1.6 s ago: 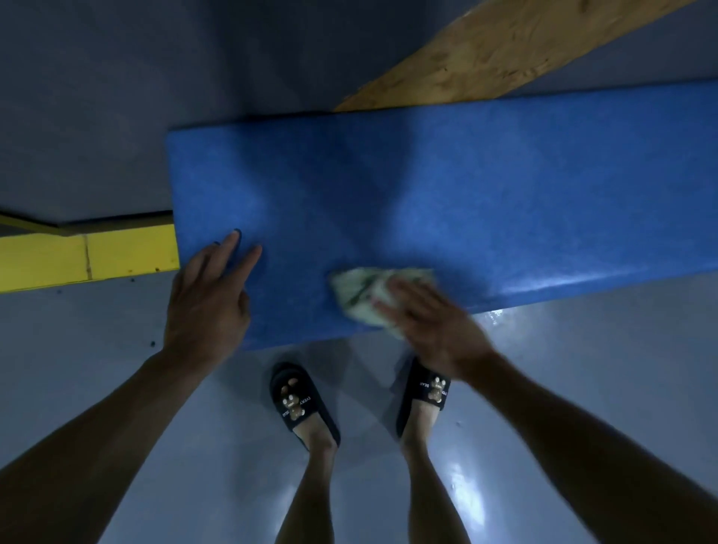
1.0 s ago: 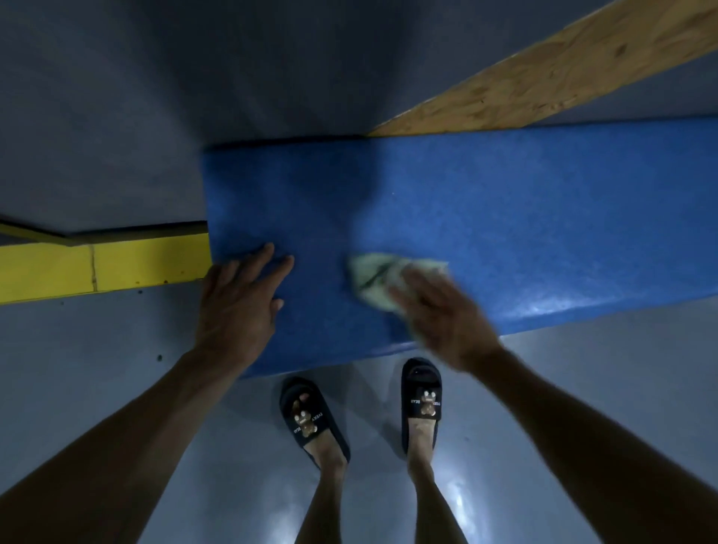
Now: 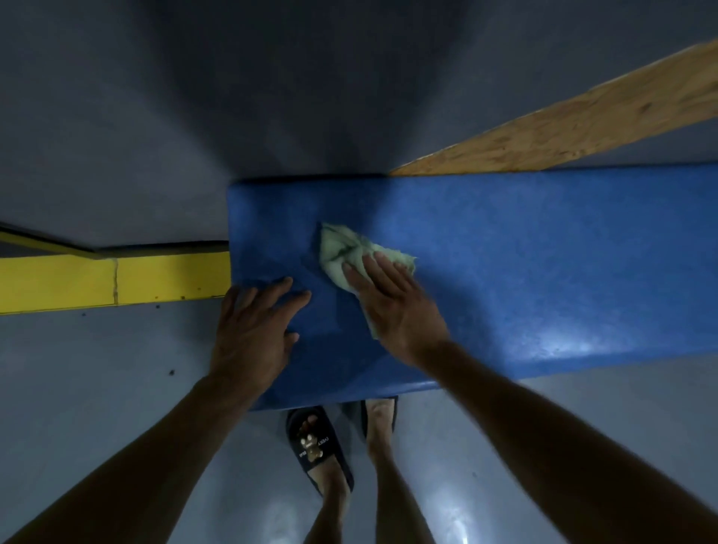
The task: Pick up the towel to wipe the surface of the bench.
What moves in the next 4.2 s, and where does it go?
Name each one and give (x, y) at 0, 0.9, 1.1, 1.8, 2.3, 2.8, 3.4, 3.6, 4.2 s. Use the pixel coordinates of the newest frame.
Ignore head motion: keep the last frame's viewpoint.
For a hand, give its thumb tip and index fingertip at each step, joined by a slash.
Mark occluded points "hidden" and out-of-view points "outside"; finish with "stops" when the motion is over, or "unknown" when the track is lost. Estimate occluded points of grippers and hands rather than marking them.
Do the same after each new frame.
light green towel: (353, 256) (518, 182) (450, 186) (523, 190) (442, 181) (375, 181) (389, 185) (359, 194) (328, 238)
left hand: (291, 340)/(301, 294) (302, 298)/(305, 241) (305, 290)/(307, 242) (303, 302)/(305, 244) (267, 305)/(266, 249) (252, 322)/(261, 268) (253, 316)/(264, 265) (255, 307)/(266, 257) (258, 310)/(268, 264)
right hand: (373, 299)/(353, 266) (522, 208)/(518, 182) (436, 219)/(442, 189) (489, 205)/(508, 191) (444, 203)/(439, 186) (391, 206)/(374, 181) (394, 217)/(393, 188) (341, 225)/(356, 206) (312, 281)/(331, 240)

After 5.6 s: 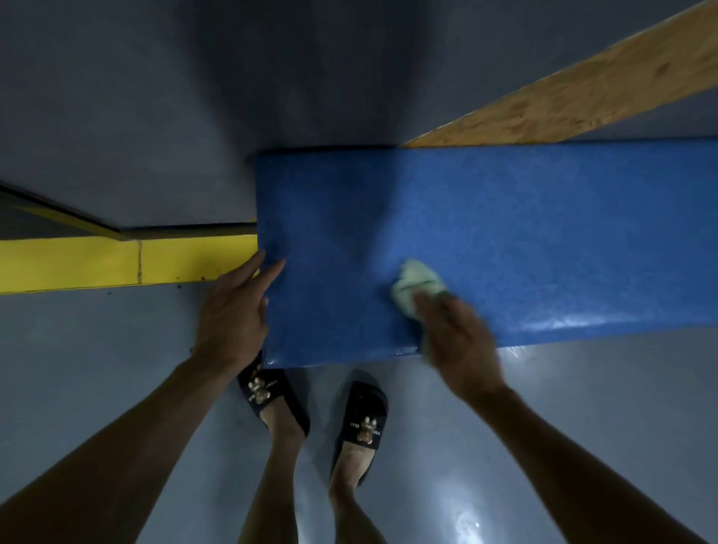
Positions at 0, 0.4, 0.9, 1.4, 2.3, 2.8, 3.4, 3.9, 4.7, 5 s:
light green towel: (416, 287) (351, 314) (442, 327) (404, 272) (268, 328) (263, 219) (283, 155) (246, 197) (245, 356) (237, 264)
left hand: (258, 300)/(274, 261) (241, 333)/(255, 292) (214, 352)/(233, 313) (193, 354)/(211, 316) (167, 345)/(184, 313) (173, 311)/(191, 285) (195, 271)/(213, 252) (187, 265)/(206, 247) (163, 296)/(182, 274) (177, 311)/(197, 290)
right hand: (427, 323)/(419, 298) (334, 355)/(345, 309) (411, 353)/(445, 320) (389, 305)/(405, 265) (286, 358)/(251, 346) (282, 252)/(257, 221) (304, 170)/(286, 148) (251, 223)/(240, 205) (256, 366)/(252, 369) (240, 284)/(230, 278)

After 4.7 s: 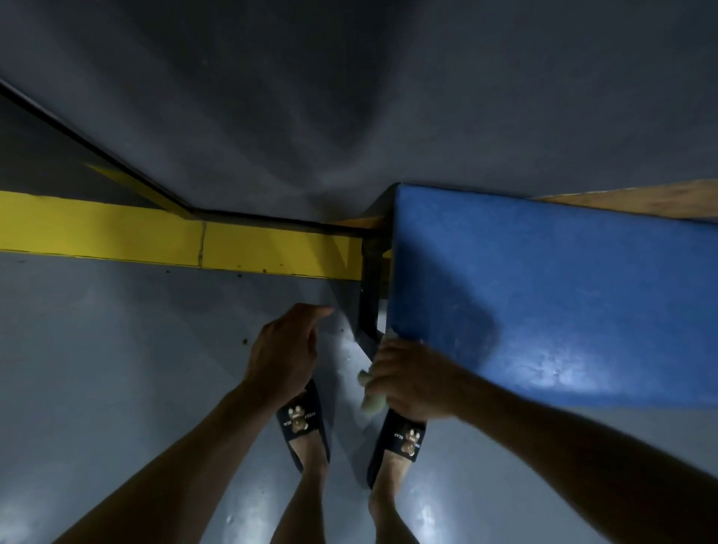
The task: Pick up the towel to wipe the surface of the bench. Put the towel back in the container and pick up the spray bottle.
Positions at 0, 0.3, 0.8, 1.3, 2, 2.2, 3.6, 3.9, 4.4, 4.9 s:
light green towel: (374, 387) (378, 295) (440, 377) (677, 362) (431, 252) (473, 310) hidden hidden hidden hidden
left hand: (312, 321)/(327, 299) (324, 338)/(340, 318) (388, 345)/(406, 322) (427, 338)/(446, 312) (423, 340)/(450, 303) (445, 352)/(473, 328) unknown
right hand: (391, 402)/(378, 400) (382, 318)/(366, 307) (467, 417)/(448, 382) (657, 390)/(673, 363) (456, 289)/(434, 264) (504, 332)/(478, 309) unknown

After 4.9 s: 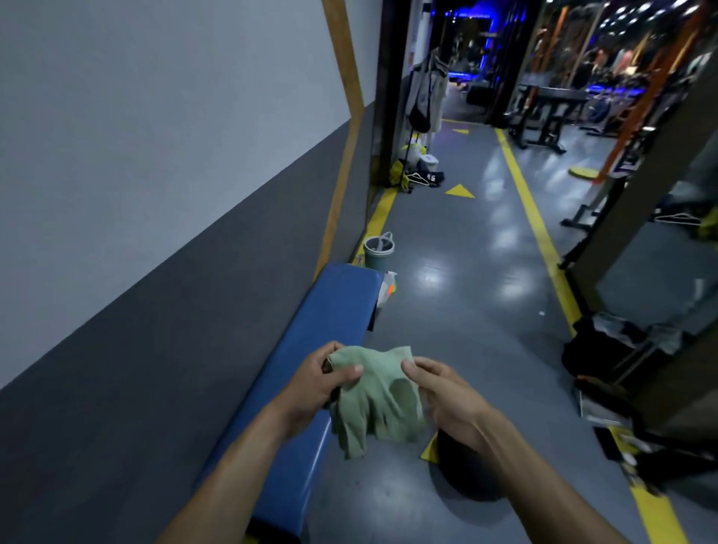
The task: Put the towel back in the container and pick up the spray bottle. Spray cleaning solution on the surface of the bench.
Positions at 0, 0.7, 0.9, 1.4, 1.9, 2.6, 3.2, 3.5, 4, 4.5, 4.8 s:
light green towel: (375, 396) (398, 258) (397, 241) (409, 208) (409, 199) (391, 215) (381, 257) (376, 268) stops
clear teal spray bottle: hidden (359, 269) (359, 269) (359, 269) (359, 269) (359, 269) (359, 269) (359, 269) (362, 269) (380, 239) (385, 224)
left hand: (365, 370)/(352, 370) (401, 242)/(388, 248) (394, 229)/(383, 235) (408, 194)/(409, 200) (411, 184)/(406, 190) (382, 210)/(380, 210) (384, 239)/(383, 238) (381, 253)/(381, 251) (375, 257)/(376, 255) (371, 224)/(370, 226) (376, 211)/(376, 212)
right hand: (401, 368)/(392, 370) (411, 250)/(413, 245) (407, 230)/(406, 225) (411, 206)/(409, 197) (416, 194)/(410, 186) (396, 207)/(395, 207) (388, 250)/(386, 250) (381, 258)/(380, 259) (363, 259)/(362, 260) (377, 231)/(375, 227) (385, 216)/(379, 217)

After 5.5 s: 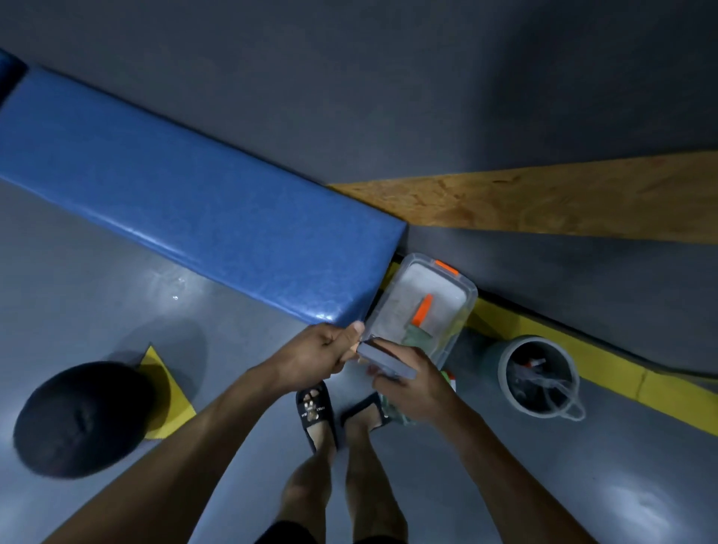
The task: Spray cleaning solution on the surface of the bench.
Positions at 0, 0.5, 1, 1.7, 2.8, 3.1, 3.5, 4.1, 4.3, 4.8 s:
clear teal spray bottle: (395, 381) (392, 396) (398, 405) (436, 324) (358, 326) (348, 307) (293, 341) (320, 260) (289, 294) (283, 280)
left hand: (365, 322)/(334, 361) (282, 348)/(288, 387) (259, 348)/(271, 383) (275, 330)/(291, 362) (169, 309)/(195, 327) (141, 297)/(165, 313) (113, 287)/(143, 304) (113, 235)/(145, 258) (118, 232)/(147, 257) (98, 237)/(132, 258)
right hand: (378, 373)/(358, 358) (375, 391)/(363, 359) (380, 391)/(377, 375) (419, 289)/(417, 276) (331, 289)/(331, 276) (319, 267)/(320, 260) (259, 313)/(260, 305) (290, 222)/(290, 219) (255, 271)/(253, 262) (249, 250)/(249, 243)

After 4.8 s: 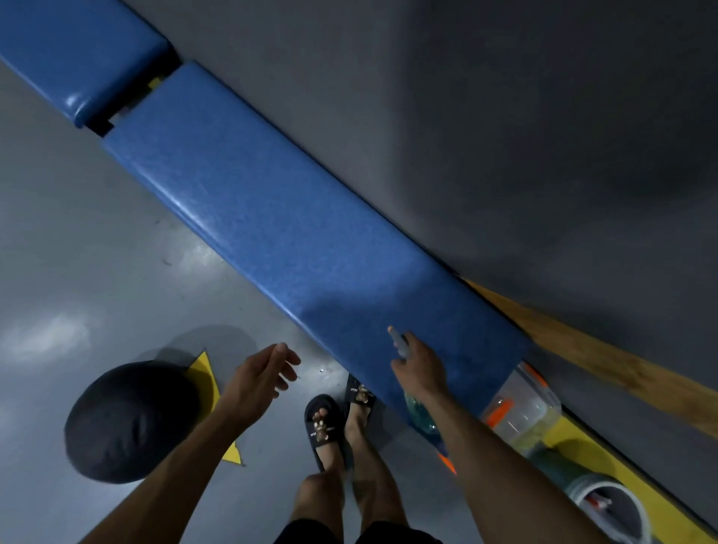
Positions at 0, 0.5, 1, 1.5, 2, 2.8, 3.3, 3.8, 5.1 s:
clear teal spray bottle: (416, 394) (433, 361) (360, 369) (380, 324) (294, 353) (310, 311) (322, 269) (302, 270) (209, 257)
left hand: (281, 343)/(299, 363) (285, 328)/(299, 353) (237, 311)/(256, 330) (200, 280)/(216, 299) (168, 270)/(184, 294) (169, 237)/(189, 258) (172, 214)/(191, 239) (166, 189)/(187, 215) (68, 169)/(87, 190)
right hand: (398, 361)/(399, 353) (417, 327)/(416, 321) (333, 355)/(336, 345) (373, 292)/(373, 283) (278, 332)/(281, 319) (296, 293)/(300, 278) (315, 249)/(317, 231) (288, 255)/(287, 245) (195, 241)/(201, 233)

